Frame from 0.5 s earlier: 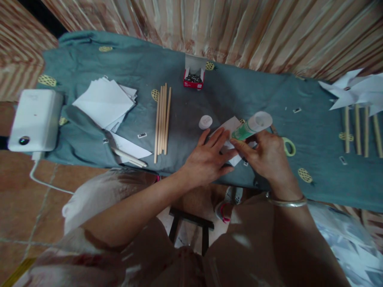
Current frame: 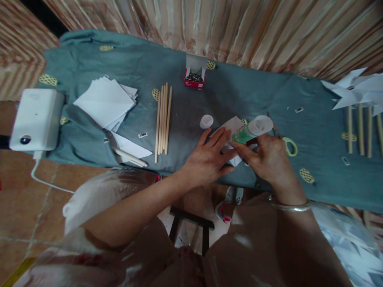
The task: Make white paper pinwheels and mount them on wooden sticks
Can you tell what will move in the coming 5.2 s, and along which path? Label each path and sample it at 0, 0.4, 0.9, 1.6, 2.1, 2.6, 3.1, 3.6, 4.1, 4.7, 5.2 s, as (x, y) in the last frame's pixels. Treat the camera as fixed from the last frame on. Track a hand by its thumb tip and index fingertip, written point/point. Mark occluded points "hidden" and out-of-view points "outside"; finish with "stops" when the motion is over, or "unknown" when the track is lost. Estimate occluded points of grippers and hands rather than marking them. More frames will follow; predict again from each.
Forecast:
green and white glue stick: (251, 131) (253, 132) (257, 132) (291, 114) (284, 120) (277, 121) (262, 125) (261, 125) (254, 127) (213, 112) (202, 115)
white glue stick cap: (206, 121) (206, 121) (206, 121) (206, 121) (212, 122) (219, 122) (224, 125) (224, 126) (226, 129) (192, 117) (184, 120)
white paper square for a pinwheel: (231, 140) (232, 140) (233, 140) (239, 141) (256, 141) (256, 141) (256, 141) (256, 141) (256, 141) (256, 141) (254, 138)
left hand: (232, 170)/(238, 151) (232, 170)/(239, 151) (232, 169)/(240, 151) (233, 170)/(239, 151) (214, 133)/(221, 118) (219, 130)/(216, 118) (229, 135)/(223, 122) (230, 137)/(223, 123) (231, 139)/(225, 124) (208, 122)/(203, 115) (220, 153)/(225, 147)
right hand: (234, 142)/(239, 143) (235, 143)/(241, 144) (238, 143)/(243, 143) (260, 121)/(263, 125) (283, 115)/(273, 122) (284, 119)/(274, 120) (270, 122)/(265, 122) (267, 124)/(262, 124) (259, 124)/(251, 125) (262, 127)/(250, 125) (262, 143)/(257, 139)

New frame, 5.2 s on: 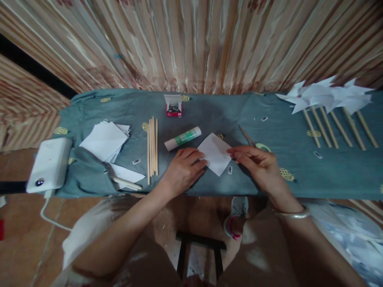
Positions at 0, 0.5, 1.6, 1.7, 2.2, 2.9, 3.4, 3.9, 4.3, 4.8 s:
left hand: (203, 168)/(207, 162) (208, 169)/(210, 166) (214, 177)/(215, 170) (213, 178)/(217, 171) (214, 175)/(220, 172) (214, 173)/(219, 172) (215, 173)/(220, 172) (214, 173)/(219, 172) (215, 174)/(219, 172) (212, 172)/(215, 170)
right hand: (233, 154)/(229, 151) (229, 164)/(222, 161) (222, 171)/(221, 172) (222, 170)/(220, 171) (221, 169)/(221, 170) (222, 168)/(221, 169) (224, 168)/(216, 164) (225, 170)/(213, 165) (224, 172)/(211, 164) (232, 159)/(226, 146)

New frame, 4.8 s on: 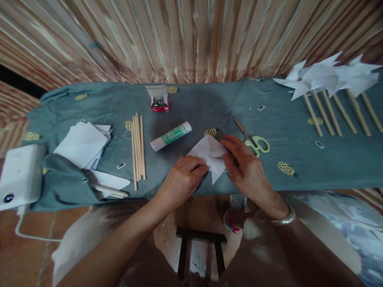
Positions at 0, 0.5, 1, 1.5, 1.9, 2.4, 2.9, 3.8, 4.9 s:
white paper square for a pinwheel: (209, 156) (207, 155) (206, 156) (211, 170) (211, 171) (211, 170) stops
left hand: (205, 172)/(209, 169) (210, 179)/(209, 172) (209, 177)/(206, 178) (206, 191)/(204, 192) (206, 192)/(205, 192) (208, 194)/(214, 188) (209, 197)/(214, 191) stops
right hand: (227, 157)/(219, 142) (226, 160)/(219, 151) (226, 175)/(219, 160) (229, 186)/(222, 183) (224, 190)/(219, 190) (219, 181)/(217, 183) (218, 176)/(215, 180) (216, 175)/(214, 179) (217, 181)/(207, 179)

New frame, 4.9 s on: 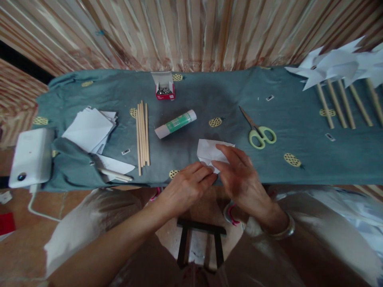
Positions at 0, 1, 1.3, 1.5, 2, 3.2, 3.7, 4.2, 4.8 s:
left hand: (212, 183)/(216, 179) (212, 181)/(215, 179) (212, 180)/(215, 177) (210, 179)/(215, 176) (198, 170)/(204, 165) (209, 178)/(208, 179) (209, 180)/(207, 181) (209, 181)/(213, 176) (212, 184)/(216, 178)
right hand: (220, 169)/(210, 166) (220, 168)/(207, 165) (234, 155)/(224, 141) (233, 149)/(224, 136) (231, 149)/(230, 138) (235, 172)/(226, 168) (227, 172)/(227, 174) (223, 166)/(220, 168) (221, 164)/(218, 169)

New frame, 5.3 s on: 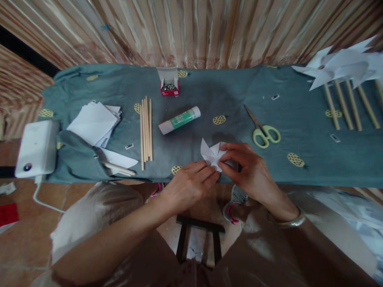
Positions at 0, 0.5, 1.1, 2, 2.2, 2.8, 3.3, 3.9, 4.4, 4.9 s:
white paper square for a pinwheel: (214, 156) (214, 156) (215, 156) (219, 158) (220, 158) (218, 155) (220, 154) stops
left hand: (214, 181)/(217, 176) (214, 180)/(218, 176) (214, 181)/(217, 176) (213, 179)/(217, 176) (212, 177)/(215, 172) (225, 184)/(221, 173) (220, 175)/(221, 173) (217, 174)/(217, 174) (216, 177)/(216, 177) (220, 177)/(227, 169)
right hand: (223, 162)/(220, 165) (223, 162)/(219, 165) (225, 166)/(212, 164) (233, 154)/(227, 139) (234, 149)/(233, 132) (238, 154)/(238, 139) (241, 158)/(238, 144) (245, 167)/(237, 162) (233, 169)/(228, 166) (233, 163)/(228, 165)

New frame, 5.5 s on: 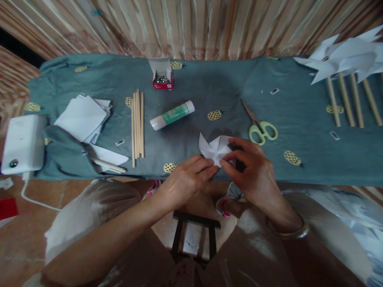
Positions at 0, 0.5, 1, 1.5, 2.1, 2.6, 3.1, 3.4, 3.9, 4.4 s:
right hand: (225, 159)/(223, 163) (225, 160)/(225, 163) (226, 160)/(222, 163) (226, 162)/(209, 156) (229, 161)/(213, 156) (230, 157)/(221, 152) (224, 163)/(223, 162) (224, 162)/(224, 163) stops

